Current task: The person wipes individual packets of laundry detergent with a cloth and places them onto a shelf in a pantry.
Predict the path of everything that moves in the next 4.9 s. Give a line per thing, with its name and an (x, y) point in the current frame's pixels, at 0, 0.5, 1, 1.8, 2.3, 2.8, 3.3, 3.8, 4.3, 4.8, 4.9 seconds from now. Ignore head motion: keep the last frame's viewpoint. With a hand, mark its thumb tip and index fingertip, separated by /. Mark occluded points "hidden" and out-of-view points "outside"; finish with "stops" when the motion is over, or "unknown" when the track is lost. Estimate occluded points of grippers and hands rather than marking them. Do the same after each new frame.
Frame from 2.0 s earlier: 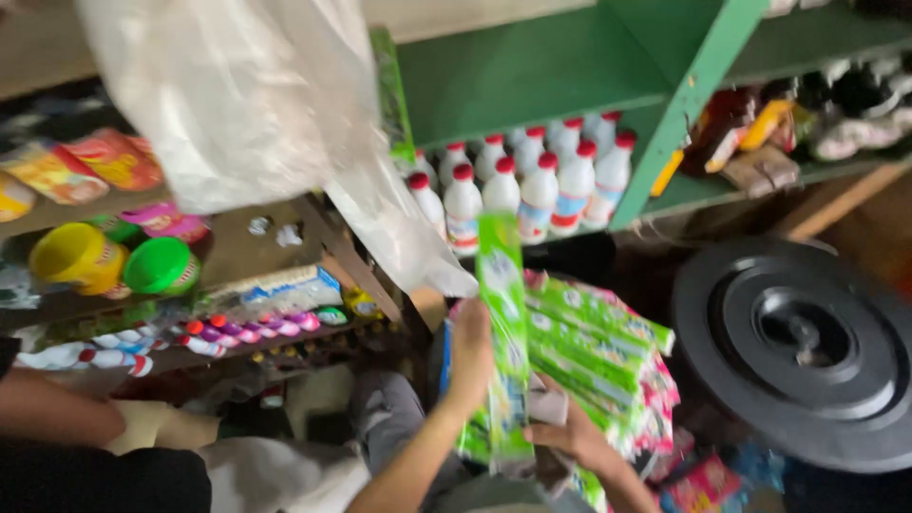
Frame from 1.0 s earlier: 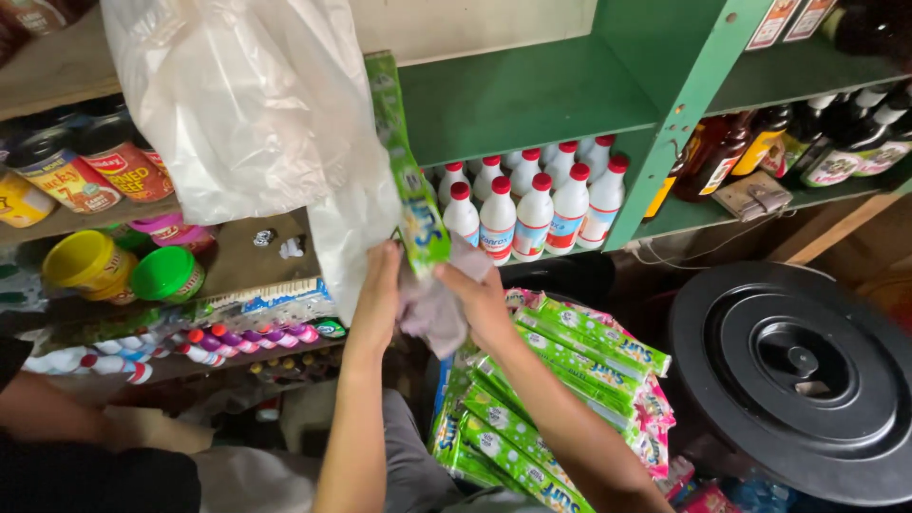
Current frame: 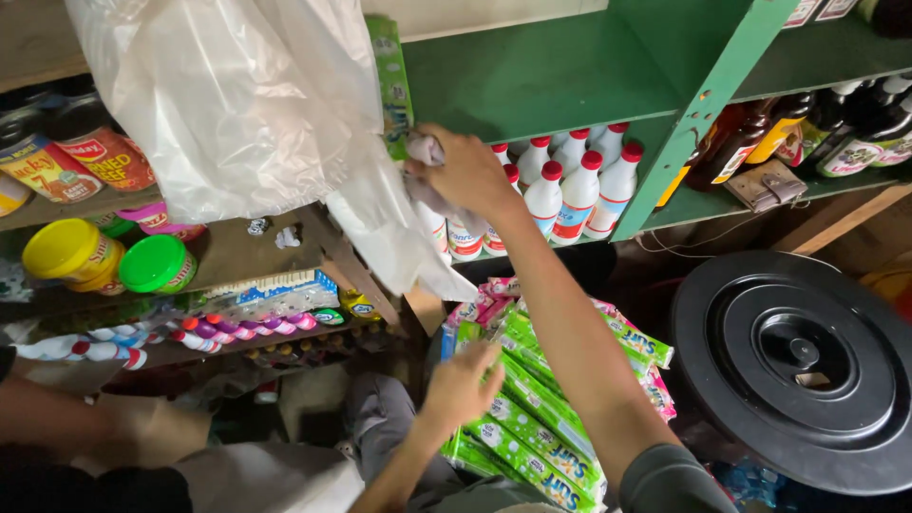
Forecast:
pale purple cloth: (435, 174) (471, 172) (580, 431) (550, 381) (546, 379) (547, 387) (547, 385) (543, 384) (540, 394) stops
left hand: (499, 368)/(496, 351) (493, 486)/(485, 466) (428, 327)/(424, 305) (459, 423)/(441, 398) (459, 439)/(442, 411) (459, 441)/(441, 412) (470, 432)/(445, 406) (482, 433)/(447, 394) (380, 362)/(410, 328) (349, 424)/(406, 321) (331, 428)/(391, 320)
right hand: (403, 167)/(416, 129) (458, 194)/(474, 159) (623, 409)/(590, 398) (546, 398)/(555, 364) (541, 397)/(553, 360) (541, 401)/(552, 368) (541, 402)/(551, 366) (540, 402)/(548, 368) stops

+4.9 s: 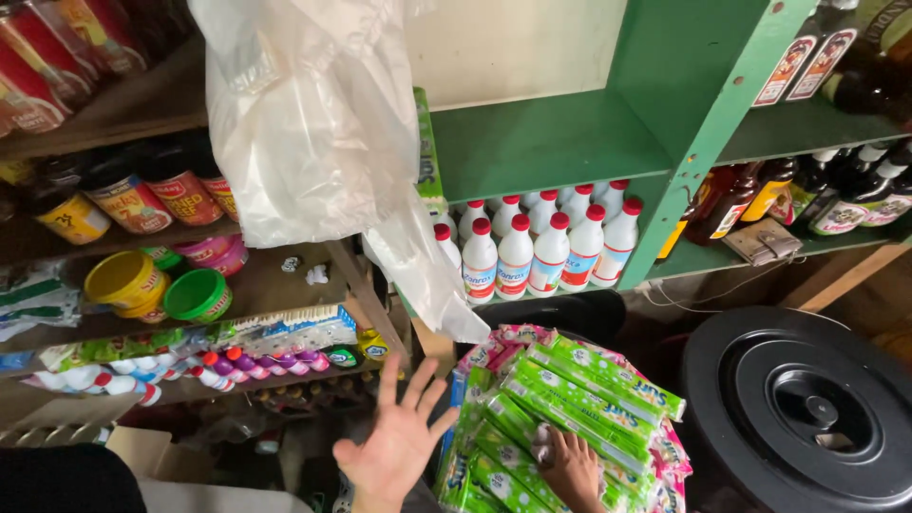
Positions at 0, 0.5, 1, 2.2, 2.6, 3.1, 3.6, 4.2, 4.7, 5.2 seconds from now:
pale purple cloth: (543, 443) (543, 445) (542, 443) (553, 442) (557, 434) (516, 379) (499, 391) (523, 381) (506, 400) (542, 351)
green Surf detergent packet: (524, 426) (524, 426) (524, 426) (517, 401) (537, 387) (511, 410) (499, 417) (536, 450) (493, 413) (523, 455)
left hand: (340, 450)/(401, 352) (296, 446)/(385, 315) (354, 393)/(396, 247) (519, 453)/(515, 426) (515, 405)/(540, 401) (491, 395)/(512, 392) (486, 424)/(497, 403) (514, 429)/(535, 437) (494, 425)/(483, 397) (503, 424)/(532, 418)
right hand: (543, 461)/(549, 423) (539, 460)/(547, 425) (540, 457)/(548, 425) (545, 455)/(558, 454) (542, 456)/(569, 407) (503, 394)/(510, 350) (482, 438)/(469, 394) (544, 343)/(520, 341) (491, 437)/(504, 390) (535, 355)/(542, 332)

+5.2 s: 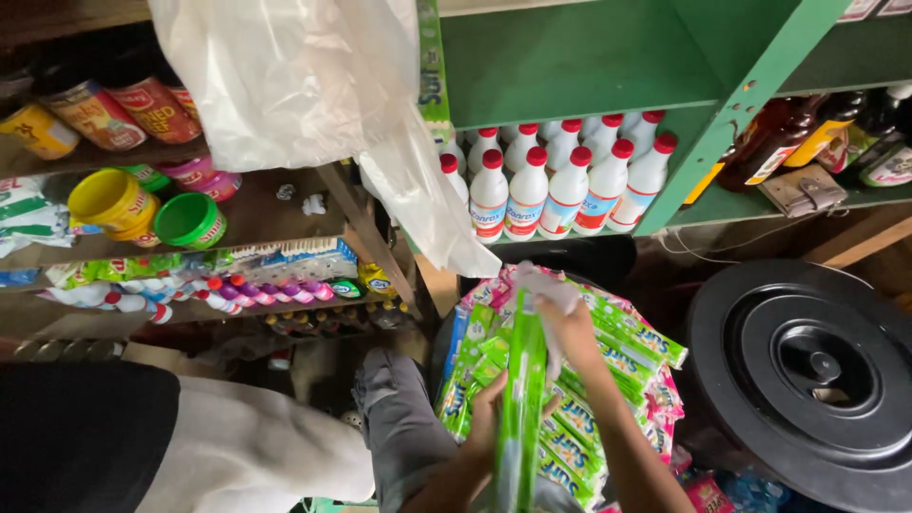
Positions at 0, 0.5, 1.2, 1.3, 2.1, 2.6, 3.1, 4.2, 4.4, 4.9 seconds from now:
pale purple cloth: (549, 299) (562, 327) (517, 353) (567, 311) (654, 314) (648, 323) (603, 412) (582, 413) (574, 406) (577, 395)
green Surf detergent packet: (522, 399) (530, 410) (518, 346) (538, 364) (585, 382) (556, 160) (485, 97) (478, 76) (471, 58) (463, 43)
left hand: (504, 369)/(533, 365) (526, 397)/(532, 367) (485, 339)/(524, 345) (505, 352)/(543, 382) (542, 464)/(548, 448) (547, 256)/(554, 237) (486, 163)/(503, 152) (491, 135)/(480, 105) (487, 134)/(472, 111) (496, 148)/(490, 97)
right hand: (541, 304)/(550, 280) (570, 316)/(563, 305) (498, 413)/(496, 365) (541, 343)/(550, 306) (637, 307)/(632, 291) (673, 306)/(656, 300) (623, 398)/(610, 385) (589, 377)/(571, 376) (585, 378)/(566, 377) (587, 385)/(578, 373)

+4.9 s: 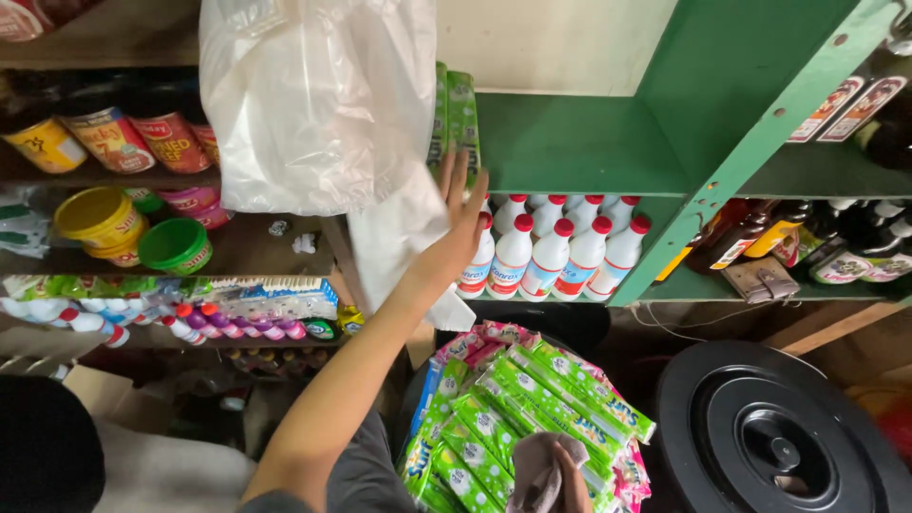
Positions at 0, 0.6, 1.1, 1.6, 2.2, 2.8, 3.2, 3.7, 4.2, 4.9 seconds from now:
pale purple cloth: (546, 470) (561, 465) (590, 494) (595, 474) (548, 481) (550, 486) (548, 484) (552, 491) (550, 494) (516, 471)
green Surf detergent packet: (463, 128) (470, 167) stops
green Surf detergent packet: (544, 418) (544, 418) (544, 418) (544, 418) (544, 418) (544, 418) (544, 418) (544, 418) (559, 383) (475, 350)
left hand: (483, 217)/(482, 172) (440, 383)/(435, 371) (448, 439)/(435, 411) (399, 363)/(456, 362) (417, 481)/(443, 409) outside (316, 404)/(353, 423) (537, 438)/(544, 407) (531, 451)/(542, 418) (487, 379)/(521, 389)
right hand: (556, 460)/(548, 446) (602, 449)/(576, 436) (635, 482)/(614, 462) (583, 477)/(596, 465) (509, 502)/(515, 459) (510, 504)/(521, 462) (511, 508)/(520, 465) outside/(514, 474) outside/(512, 474) outside/(494, 489)

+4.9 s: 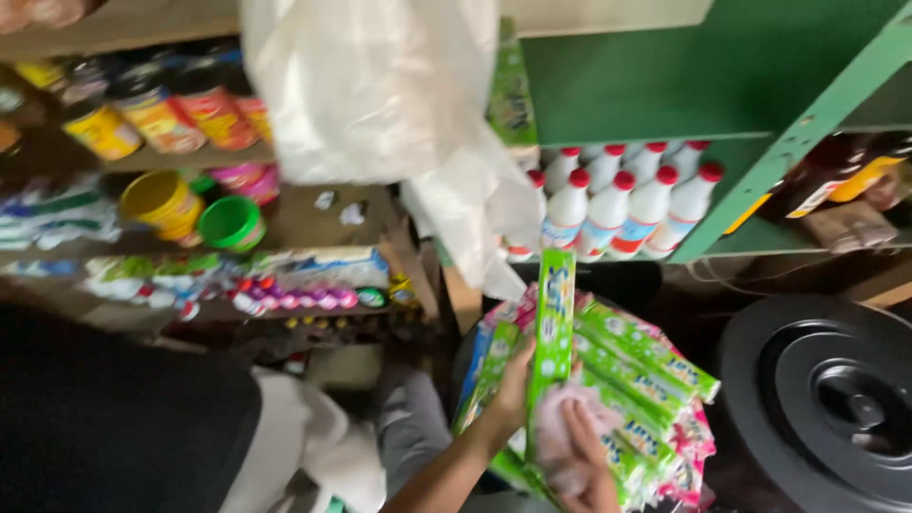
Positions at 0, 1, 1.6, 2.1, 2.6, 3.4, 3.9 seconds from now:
pale purple cloth: (570, 430) (575, 318) (546, 416) (587, 304) (610, 312) (576, 357) (514, 435)
green Surf detergent packet: (551, 349) (572, 426) (526, 374) (555, 420) (565, 433) (558, 384) (539, 360)
left hand: (536, 339)/(573, 348) (559, 396)/(584, 410) (488, 342)/(554, 352) (538, 374)/(576, 386) (551, 382)/(571, 361) (546, 346)/(583, 363) (537, 341)/(564, 347)
right hand: (546, 489)/(548, 448) (569, 309)/(566, 305) (541, 484)/(519, 428) (550, 344)/(563, 295) (600, 299)/(600, 295) (553, 395)/(553, 361) (505, 478)/(498, 438)

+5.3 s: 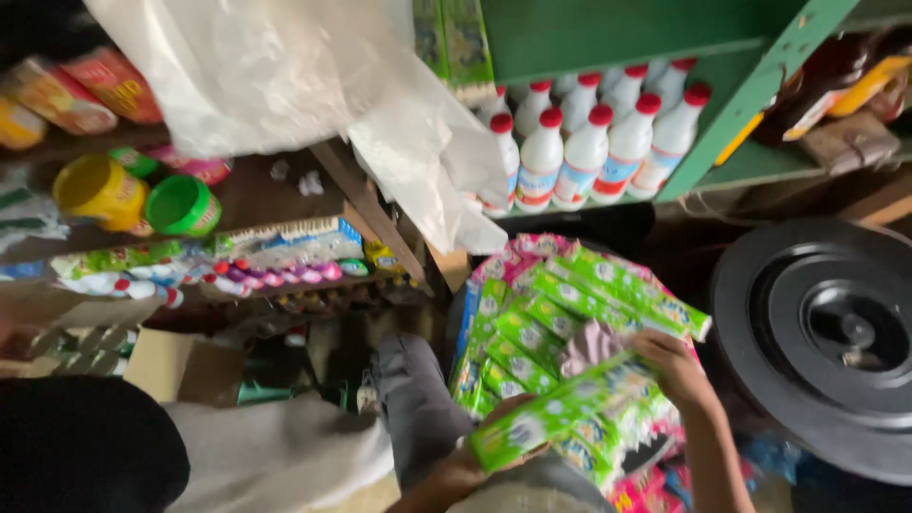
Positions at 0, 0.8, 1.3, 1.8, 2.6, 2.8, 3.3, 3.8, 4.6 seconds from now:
pale purple cloth: (591, 349) (591, 349) (591, 349) (591, 349) (591, 349) (604, 354) (613, 347) (545, 405) (631, 337)
green Surf detergent packet: (567, 406) (533, 123) (461, 43) (472, 29) hidden hidden hidden hidden hidden
left hand: (522, 375)/(544, 382) (489, 147)/(490, 104) (411, 339)/(417, 328) (431, 401)/(416, 381) (455, 375)/(448, 343) (476, 390)/(472, 364) (489, 399)/(484, 384) (530, 409)/(528, 397) (516, 407)/(515, 396)
right hand: (641, 343)/(632, 343) (597, 199)/(575, 174) (479, 95)/(495, 71) (471, 105)/(502, 35) (600, 254)/(610, 233) (611, 330)/(619, 316) (584, 374)/(594, 354) (556, 401)/(543, 378) (591, 358)/(614, 324)

